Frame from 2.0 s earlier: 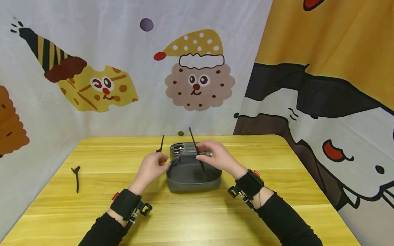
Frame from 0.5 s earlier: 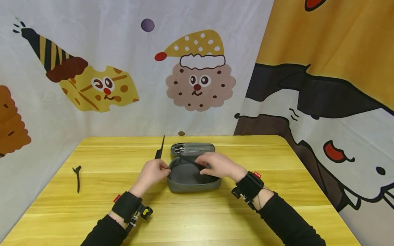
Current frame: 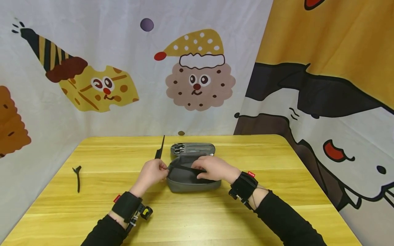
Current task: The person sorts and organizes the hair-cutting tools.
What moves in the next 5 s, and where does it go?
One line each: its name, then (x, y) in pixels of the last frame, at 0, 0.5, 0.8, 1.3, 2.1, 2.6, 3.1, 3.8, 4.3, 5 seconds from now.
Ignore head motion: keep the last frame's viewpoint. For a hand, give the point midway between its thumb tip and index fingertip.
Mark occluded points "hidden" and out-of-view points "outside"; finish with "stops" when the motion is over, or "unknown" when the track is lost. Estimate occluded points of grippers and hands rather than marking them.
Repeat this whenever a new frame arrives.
black comb: (193, 171) (191, 174) (191, 175) (191, 177) (190, 181) stops
left hand: (168, 172) (166, 171) (166, 171) (166, 171) (165, 171) (166, 172) (166, 171) (157, 162) stops
right hand: (195, 175) (194, 176) (192, 176) (192, 178) (191, 181) (191, 182) (193, 177) (193, 170) (194, 165) (193, 162)

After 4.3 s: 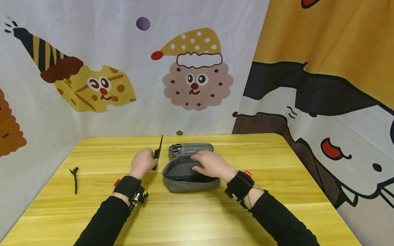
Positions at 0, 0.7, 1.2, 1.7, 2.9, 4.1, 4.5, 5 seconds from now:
black tail comb: (158, 150) (158, 151) (160, 150) (157, 150) (172, 133) (190, 143) (192, 147) (193, 149)
left hand: (153, 161) (156, 163) (157, 162) (152, 160) (165, 148) (182, 158) (188, 164) (174, 155)
right hand: (192, 165) (191, 162) (187, 159) (187, 159) (190, 138) (193, 134) (194, 143) (190, 143)

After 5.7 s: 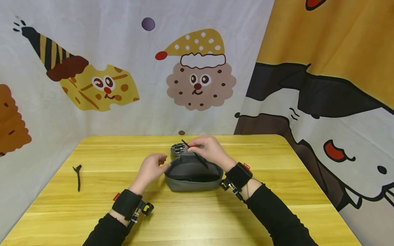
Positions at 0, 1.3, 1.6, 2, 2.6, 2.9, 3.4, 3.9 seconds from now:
black tail comb: (196, 154) (195, 167) (194, 169) (194, 172) stops
left hand: (168, 162) (168, 169) stops
right hand: (188, 150) (186, 163) (185, 165) (183, 169) (183, 172) (184, 173) (184, 170) (194, 158)

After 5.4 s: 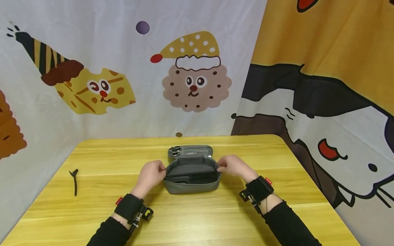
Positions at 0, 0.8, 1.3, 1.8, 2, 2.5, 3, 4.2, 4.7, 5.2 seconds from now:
black hair clip: (75, 181) (75, 181) (75, 181) (75, 181) (75, 181) (75, 181) (79, 179) (104, 164) (134, 157) (160, 156)
left hand: (164, 172) (153, 167) (123, 162) (79, 170) (77, 181) (79, 185) (75, 184) (101, 168) (133, 159) (161, 158)
right hand: (219, 170) (220, 171) (220, 171) (220, 171) (220, 171) (220, 171) (220, 170) (216, 159) (206, 156) (194, 158)

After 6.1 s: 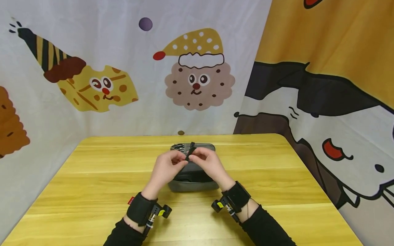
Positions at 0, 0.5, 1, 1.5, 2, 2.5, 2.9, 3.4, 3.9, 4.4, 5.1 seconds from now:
black hair clip: (189, 154) (190, 156) (195, 154) (199, 154) (200, 157) (200, 163) (199, 164) (197, 164) stops
left hand: (188, 162) (185, 161) (172, 160) (167, 164) (168, 168) stops
right hand: (190, 158) (194, 156) (197, 154) (199, 154) (199, 157) (198, 162) (198, 163) (196, 163) (194, 161) (198, 158) (210, 145)

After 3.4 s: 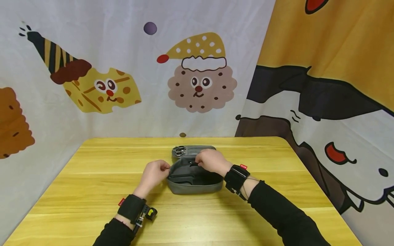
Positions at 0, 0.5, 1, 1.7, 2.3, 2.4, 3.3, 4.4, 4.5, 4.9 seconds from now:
left hand: (170, 171) (169, 170) (170, 170) (169, 170) (170, 171) (170, 170) (170, 170) (172, 153) stops
right hand: (198, 165) (195, 163) (199, 159) (211, 147) (217, 147) (218, 146) (215, 153) stops

